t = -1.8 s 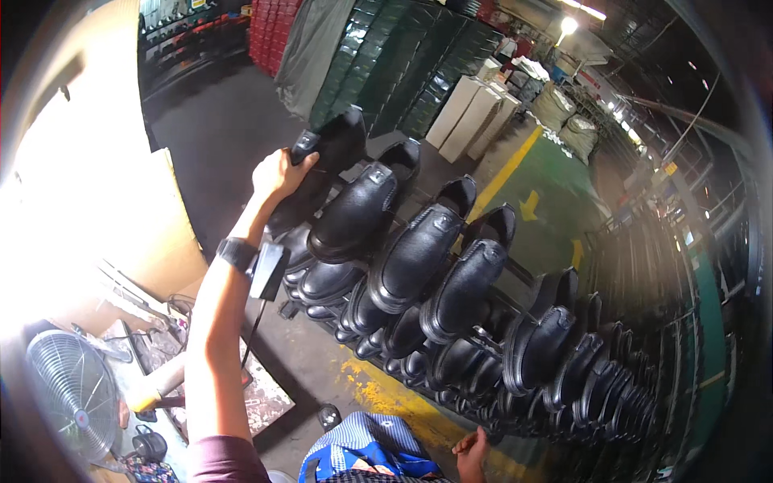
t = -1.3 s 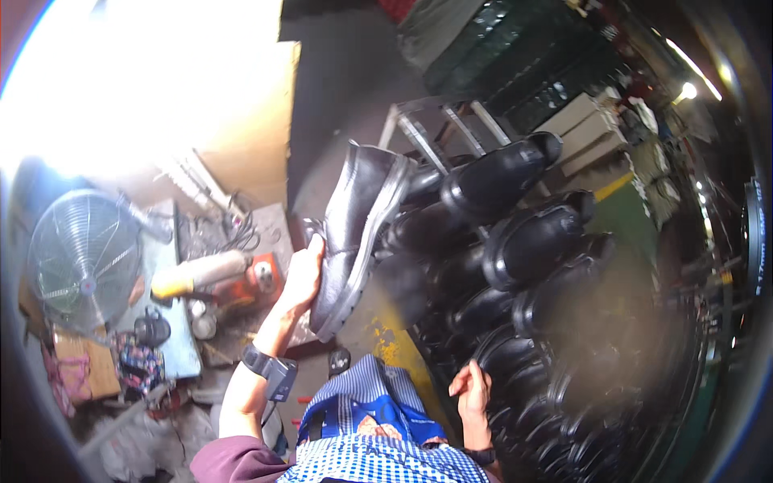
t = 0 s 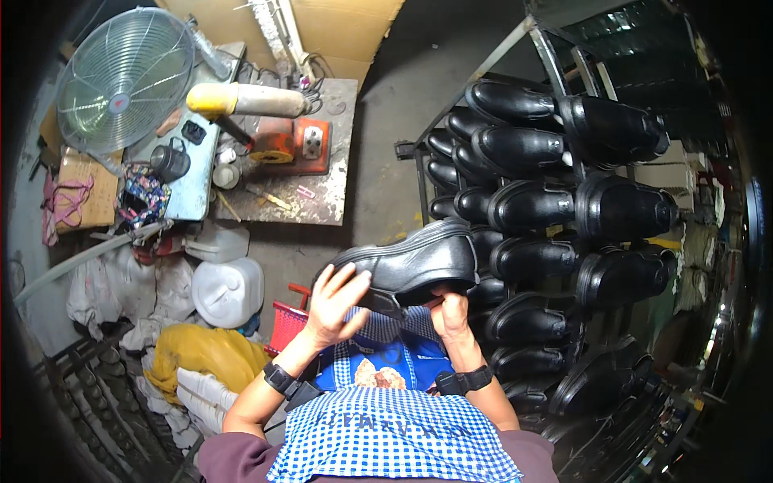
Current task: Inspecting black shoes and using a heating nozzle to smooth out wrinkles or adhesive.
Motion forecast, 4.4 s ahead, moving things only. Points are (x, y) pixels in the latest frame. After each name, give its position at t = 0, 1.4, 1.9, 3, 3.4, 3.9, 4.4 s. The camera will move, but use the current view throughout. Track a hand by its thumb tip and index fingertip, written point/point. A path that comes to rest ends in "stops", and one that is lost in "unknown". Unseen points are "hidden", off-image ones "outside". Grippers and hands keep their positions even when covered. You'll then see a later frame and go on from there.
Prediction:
black leather slip-on shoe: (405, 266) (510, 41) (581, 54) stops
black leather slip-on shoe: (610, 128) (610, 128) (610, 128) (445, 217) (391, 230) (365, 189) (340, 133)
left hand: (362, 307)/(363, 279) (459, 40)/(448, 27) (623, 125)/(639, 81) (416, 245)/(414, 220) (351, 239)/(362, 232) (305, 261)/(315, 260) (297, 264)/(306, 262)
right hand: (437, 290)/(435, 278) (479, 280)/(463, 259) (452, 310)/(445, 294) (415, 328)/(449, 272) (385, 284)/(427, 261) (367, 233)/(400, 206) (347, 166)/(373, 139)

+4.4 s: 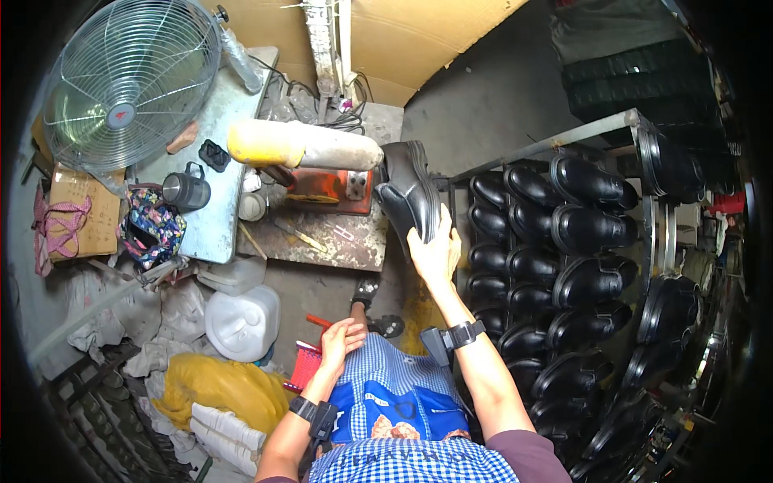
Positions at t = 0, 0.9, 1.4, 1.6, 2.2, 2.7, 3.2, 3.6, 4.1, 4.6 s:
black leather slip-on shoe: (411, 191) (409, 205) (438, 279) (438, 295) (445, 314) (476, 282) (538, 265) (672, 235) stops
black leather slip-on shoe: (668, 308) (668, 308) (668, 308) (668, 308) (668, 308) (668, 308) (668, 308) (668, 308) (673, 307) (575, 340)
left hand: (344, 323)/(352, 319) (340, 310)/(349, 307) (356, 287)/(366, 283) (369, 253)/(389, 252) (412, 271)/(383, 237) (455, 361)/(428, 288) (525, 322)/(525, 306) (679, 239)/(694, 226) (672, 321)/(693, 291) (569, 351)/(578, 312)
right hand: (417, 231)/(449, 204) (431, 222)/(438, 213) (474, 320)/(456, 320) (475, 337)/(458, 335) (480, 356)/(463, 344) (489, 355)/(505, 313) (507, 369)/(533, 334) (512, 380)/(522, 360) (502, 387)/(507, 371) (544, 389)/(546, 366)

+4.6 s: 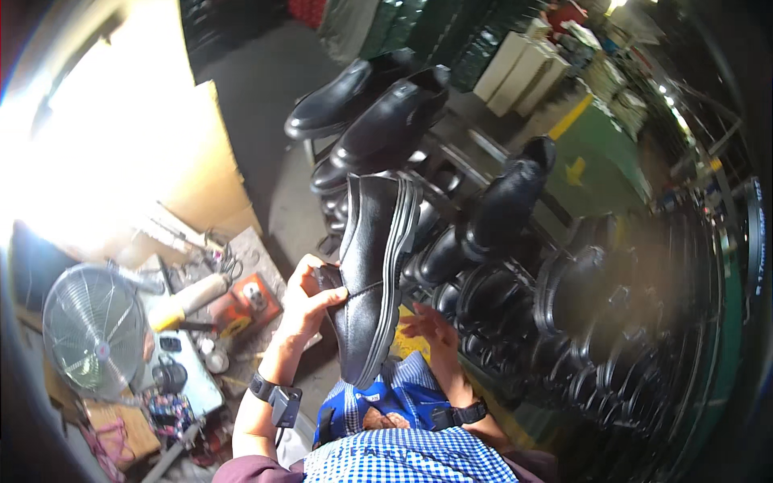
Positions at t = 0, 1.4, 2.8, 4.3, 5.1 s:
black leather slip-on shoe: (374, 278) (358, 351) (295, 343) (446, 159) (446, 159)
black leather slip-on shoe: (507, 203) (507, 203) (507, 203) (507, 203) (390, 266)
left hand: (345, 294)/(326, 268) (291, 397)/(289, 388) (293, 368)/(295, 358) (515, 196)/(528, 151) (396, 337)/(363, 316)
right hand: (421, 324)/(416, 307) (394, 344)/(388, 338) (341, 311)/(341, 325) (435, 343)/(427, 338) (404, 361)/(444, 312)

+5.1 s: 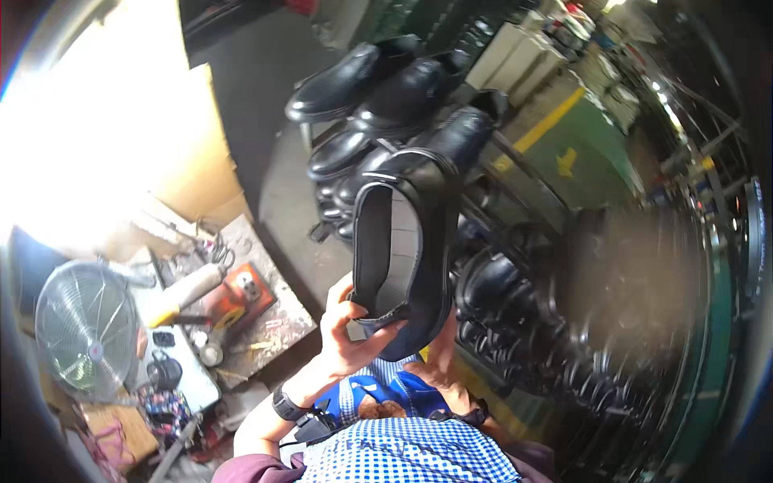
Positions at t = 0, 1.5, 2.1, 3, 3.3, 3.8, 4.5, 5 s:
black leather slip-on shoe: (405, 254) (263, 276) (243, 267) (296, 301) (330, 301) (410, 314) (367, 361) (304, 383)
left hand: (405, 326)/(374, 305) (279, 367)/(284, 361) (278, 369)/(282, 364) (321, 338)/(307, 328) (339, 352)/(333, 346) (369, 354)/(367, 353) (338, 365)/(354, 356) (316, 376)/(320, 366)
right hand: (411, 350)/(449, 299) (286, 283)/(293, 275) (270, 273)/(271, 270) (345, 354)/(363, 311) (368, 353)/(379, 314) (437, 343)/(439, 315) (368, 375)/(378, 323) (343, 378)/(323, 343)

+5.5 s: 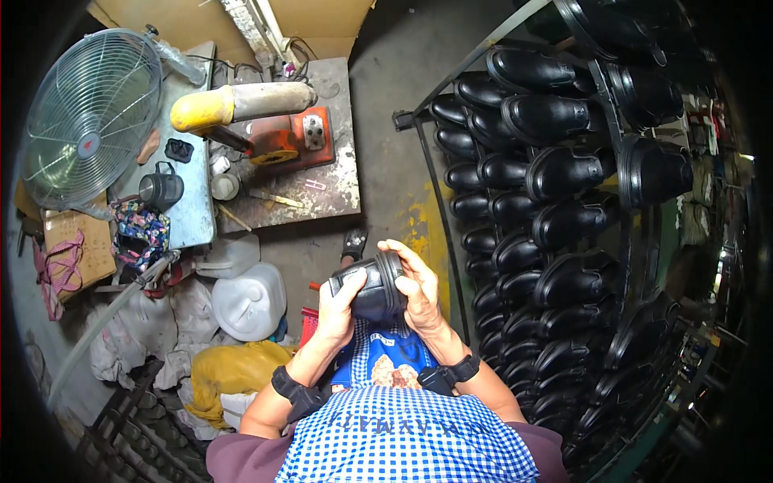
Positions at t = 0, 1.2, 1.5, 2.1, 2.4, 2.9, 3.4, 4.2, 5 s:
black leather slip-on shoe: (368, 287) (362, 269) (370, 270) (380, 262) (380, 251) (386, 257) (385, 264) (403, 271) (396, 257)
left hand: (363, 275)/(370, 267) (352, 259)/(355, 247) (364, 264)/(361, 248) (385, 263)/(382, 249) (397, 262)/(394, 246) (418, 274)/(417, 269) (415, 275)/(413, 270) (419, 270)/(418, 261) (424, 281)/(422, 276)
right hand: (400, 279)/(391, 243) (393, 251)/(382, 223) (393, 249)/(387, 225) (431, 240)/(420, 228) (449, 264)/(449, 254) (460, 279)/(460, 276) (451, 274)/(456, 271) (451, 267)/(454, 269) (463, 272)/(464, 268)

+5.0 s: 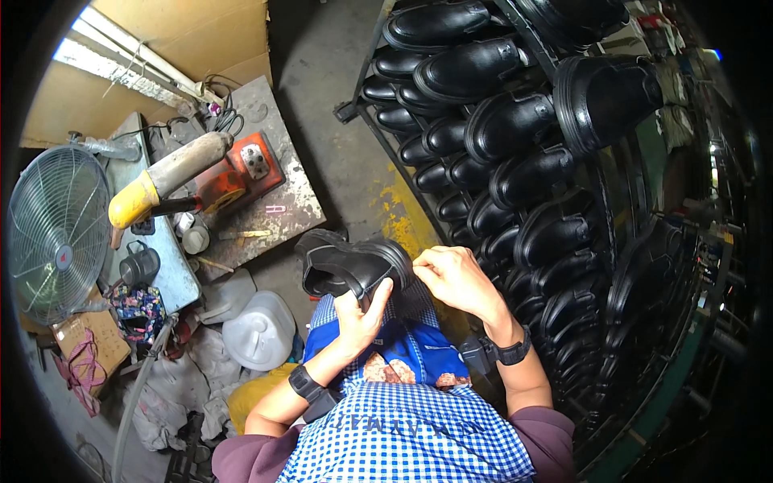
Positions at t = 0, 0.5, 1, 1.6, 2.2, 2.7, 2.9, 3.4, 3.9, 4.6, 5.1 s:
black leather slip-on shoe: (356, 266) (366, 270) (360, 259) (438, 247) (630, 207) (633, 175) stops
black leather slip-on shoe: (644, 274) (644, 274) (644, 274) (644, 274) (644, 274) (642, 280) (647, 296) (564, 280) (362, 287) (331, 206) (275, 153)
left hand: (385, 285)/(383, 279) (379, 278)/(378, 269) (339, 248)/(346, 241) (425, 306)/(429, 285) (672, 228)/(670, 213) (646, 285)/(662, 249) (645, 295)/(662, 262) (532, 358)/(528, 351) (351, 315)/(324, 311) (307, 265)/(313, 255) (296, 287)/(303, 280)
right hand: (419, 267)/(420, 261) (419, 270)/(425, 273) (421, 285)/(430, 232) (463, 293)/(454, 248) unknown

